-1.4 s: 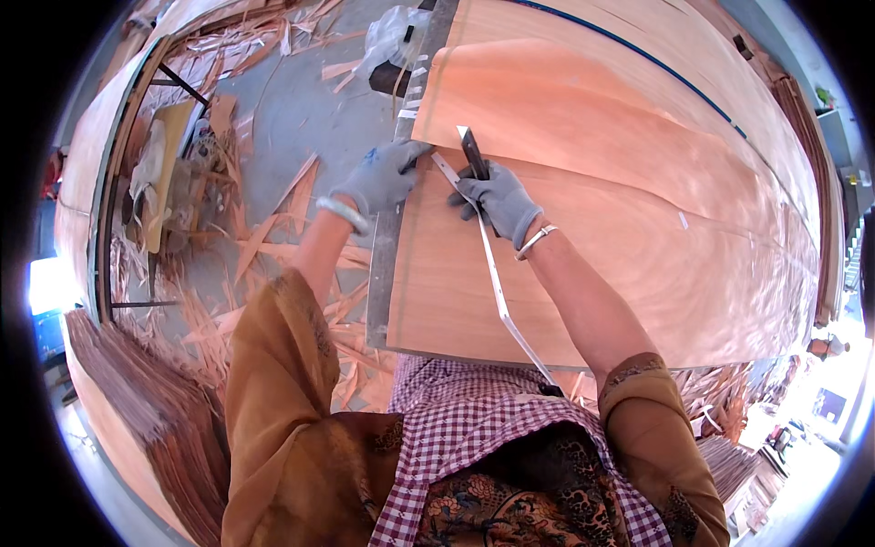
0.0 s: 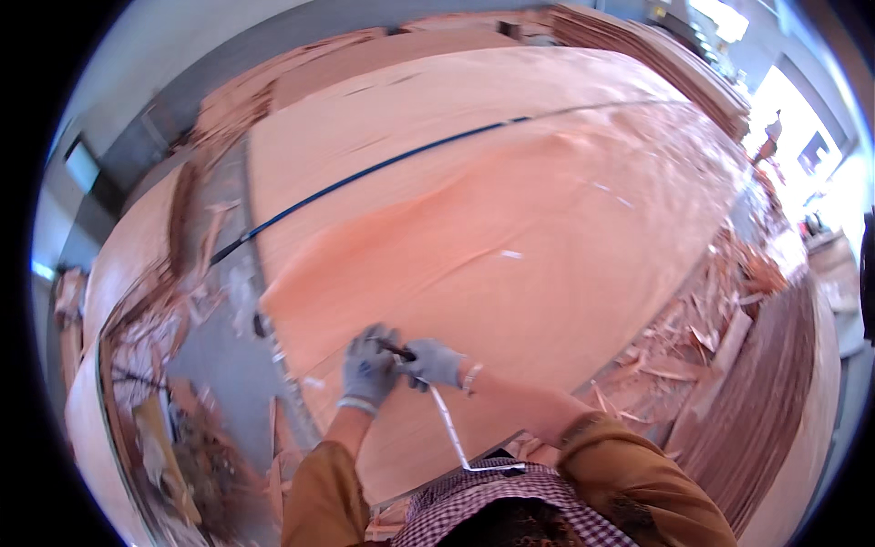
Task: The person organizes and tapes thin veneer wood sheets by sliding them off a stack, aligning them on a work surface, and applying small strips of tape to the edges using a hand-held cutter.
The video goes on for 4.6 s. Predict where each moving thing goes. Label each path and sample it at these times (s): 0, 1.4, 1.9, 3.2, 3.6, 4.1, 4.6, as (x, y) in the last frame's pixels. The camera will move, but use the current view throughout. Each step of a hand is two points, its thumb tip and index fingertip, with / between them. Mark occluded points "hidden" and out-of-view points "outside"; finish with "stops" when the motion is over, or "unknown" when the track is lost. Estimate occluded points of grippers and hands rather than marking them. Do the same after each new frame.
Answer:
black utility knife: (396, 350) (189, 365) (238, 333) (285, 404) (262, 295) (267, 331) (257, 466)
long blue rod: (410, 153) (410, 153) (410, 153) (399, 198) (416, 234) (444, 246) (533, 420)
wide veneer offcut: (451, 226) (451, 226) (451, 226) (451, 226) (451, 226) (382, 202) (410, 236)
long white tape strip: (451, 427) (227, 406) (222, 333) hidden hidden hidden hidden
left hand: (398, 363)/(394, 335) (180, 368)/(179, 369) (196, 298)/(199, 299) (224, 283)/(231, 289) (214, 331)/(228, 332) (244, 211)/(249, 221) (247, 185)/(255, 190)
right hand: (396, 366)/(404, 371) (192, 377)/(194, 371) (231, 342)/(240, 338) (273, 399)/(277, 392) (253, 290)/(254, 288) (264, 322)/(260, 320) (264, 449)/(268, 455)

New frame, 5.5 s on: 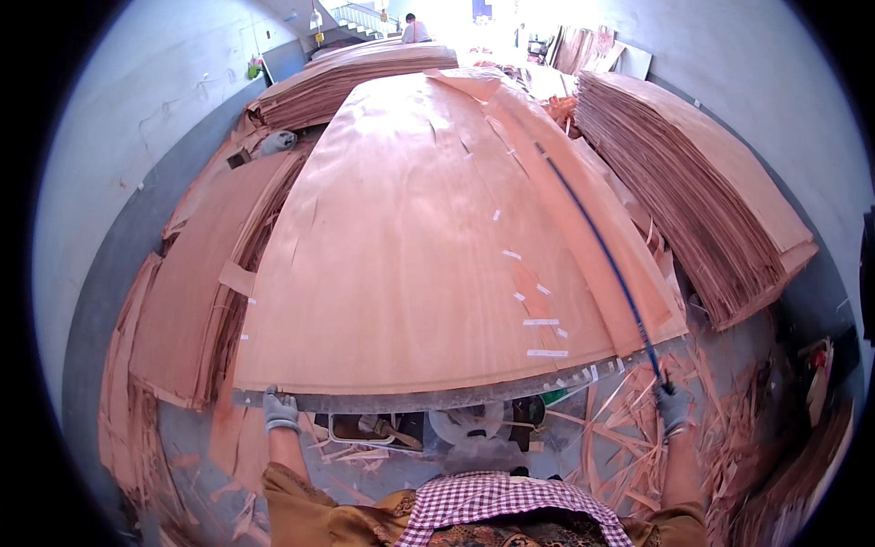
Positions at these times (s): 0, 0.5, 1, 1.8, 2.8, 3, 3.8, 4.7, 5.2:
black utility knife: (667, 383) (709, 389) (663, 412) (704, 443) (680, 264) (683, 260) (585, 415) (512, 485) (578, 458)
long blue rod: (602, 243) (675, 228) (571, 263) (599, 265) (629, 178) (635, 179) (475, 248) (297, 370) (533, 428)
large taped veneer sheet: (431, 226) (431, 226) (431, 226) (431, 226) (444, 220) (444, 224) (451, 224) (437, 240) (440, 246)
wide veneer offcut: (574, 198) (583, 141) (561, 127) (543, 113) (553, 94) (554, 96) hidden hidden hidden
left hand: (269, 386)/(272, 388) (255, 382)/(260, 392) (264, 384)/(265, 388) (283, 392)/(272, 387) (265, 382)/(262, 383) (251, 378)/(256, 375) (392, 375)/(392, 375) (357, 304)/(357, 297) (316, 330)/(327, 310)
right hand: (655, 386)/(656, 392) (699, 382)/(700, 394) (650, 416)/(653, 425) (692, 447)/(697, 452) (667, 270)/(671, 279) (670, 271)/(673, 277) (571, 426)/(573, 434) (505, 501)/(503, 495) (560, 467)/(561, 460)

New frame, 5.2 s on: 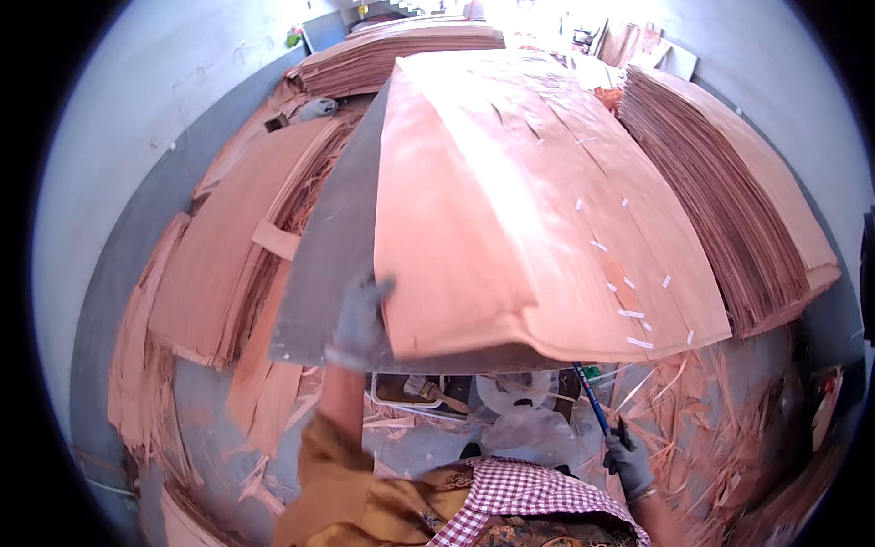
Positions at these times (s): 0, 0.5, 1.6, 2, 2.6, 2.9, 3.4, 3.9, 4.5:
black utility knife: (623, 432) (704, 396) (853, 297) (855, 280) (842, 254) (833, 252) stops
long blue rod: (591, 397) (708, 454) (838, 333) (850, 312) (841, 274) (834, 275) stops
large taped veneer sheet: (526, 205) (611, 252) (770, 216) (782, 209) (771, 203) stops
left hand: (394, 276)/(404, 258) (569, 404)/(576, 391) (767, 322)/(769, 326) (760, 291)/(761, 291) (755, 268)/(752, 267) (794, 254)/(790, 250) (797, 264)/(793, 263) (793, 266)/(791, 265) (790, 265)/(788, 265)
right hand: (607, 440)/(607, 434) (701, 413)/(691, 389) (848, 300)/(845, 297) (851, 281)/(848, 278) (840, 256)/(837, 253) (832, 255)/(828, 253) stops

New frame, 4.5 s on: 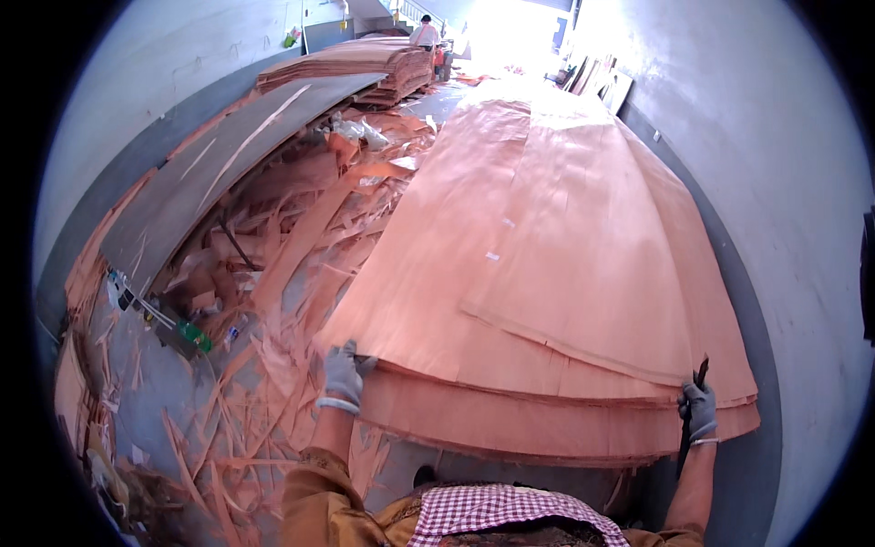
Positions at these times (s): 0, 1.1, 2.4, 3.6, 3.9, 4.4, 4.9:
black utility knife: (701, 372) (697, 370) (682, 377) (729, 329) (696, 325) (511, 237) (213, 318)
long blue rod: (685, 438) (681, 429) (668, 378) (686, 228) (649, 233) (458, 159) (192, 255)
large taped veneer sheet: (540, 239) (538, 283) (540, 238) (535, 254) (523, 220) stops
left hand: (350, 341)/(350, 339) (332, 328)/(329, 329) (435, 387)/(441, 366) (423, 404)/(432, 376) (310, 510)/(308, 505) (294, 508)/(298, 502) (200, 405)/(212, 405)
right hand: (688, 379)/(688, 375) (682, 378)/(685, 369) (662, 389)/(661, 396) (724, 340)/(721, 348) (686, 330)/(683, 344) (495, 258)/(504, 261) (205, 330)/(208, 337)

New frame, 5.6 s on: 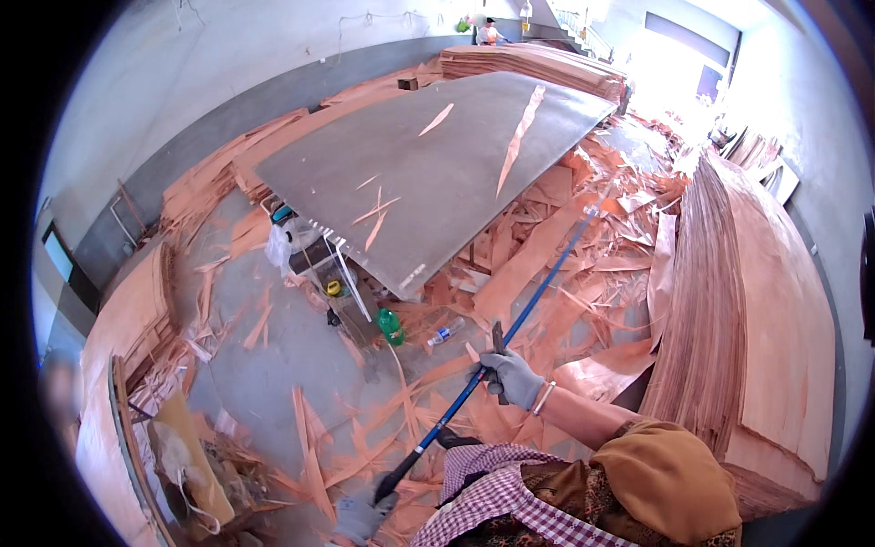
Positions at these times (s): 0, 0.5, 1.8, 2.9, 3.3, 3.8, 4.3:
black utility knife: (498, 342) (398, 229) (245, 195) (213, 174) (213, 160) (211, 155) (205, 159)
long blue rod: (536, 298) (406, 219) (222, 201) (207, 176) (224, 158) (217, 150) (206, 156)
long narrow veneer scrap: (518, 137) (518, 137) (243, 131) (210, 121) (213, 110) (217, 97) hidden
left hand: (396, 499)/(386, 482) (294, 421)/(287, 420) (171, 226)/(171, 223) (181, 199)/(182, 192) (180, 188)/(181, 182) (193, 167)/(194, 161) (186, 165)/(187, 161)
right hand: (484, 354)/(481, 358) (386, 238)/(386, 242) (239, 201)/(239, 204) (212, 176)/(211, 179) (208, 161)/(208, 165) (211, 154)/(212, 156) (202, 160)/(204, 163)

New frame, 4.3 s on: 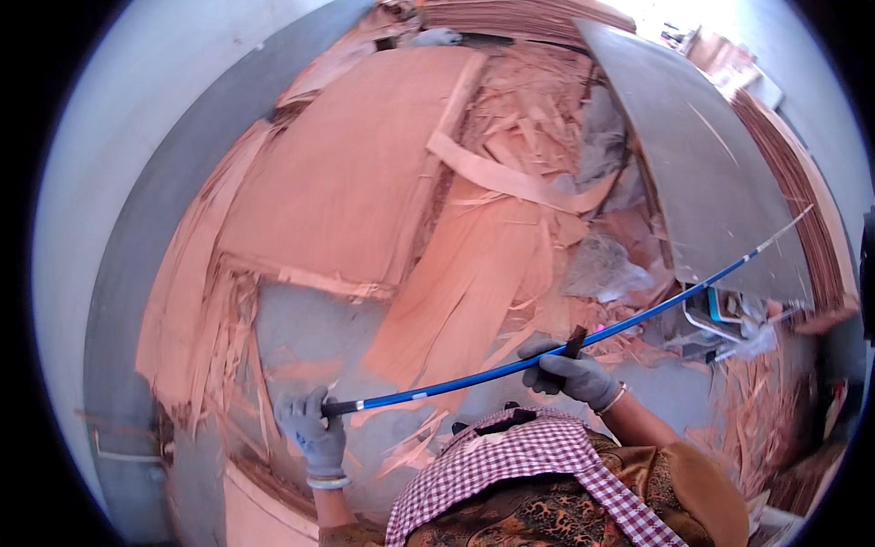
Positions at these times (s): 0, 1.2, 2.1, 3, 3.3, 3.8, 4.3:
black utility knife: (571, 345) (588, 280) (424, 248) (335, 335) (278, 437) (240, 526) hidden
long blue rod: (602, 335) (542, 214) (392, 194) (355, 201) (334, 257) (310, 399) (320, 448)
left hand: (329, 405)/(323, 394) (432, 507)/(433, 506) (273, 397)/(278, 395) (238, 285)/(241, 288) (292, 270)/(300, 279) (303, 419)/(306, 424) (321, 467)/(321, 467)
right hand: (547, 358)/(525, 356) (572, 290)/(573, 285) (411, 254)/(414, 261) (326, 326)/(331, 342) (274, 424)/(275, 438) (240, 523)/(241, 529) outside

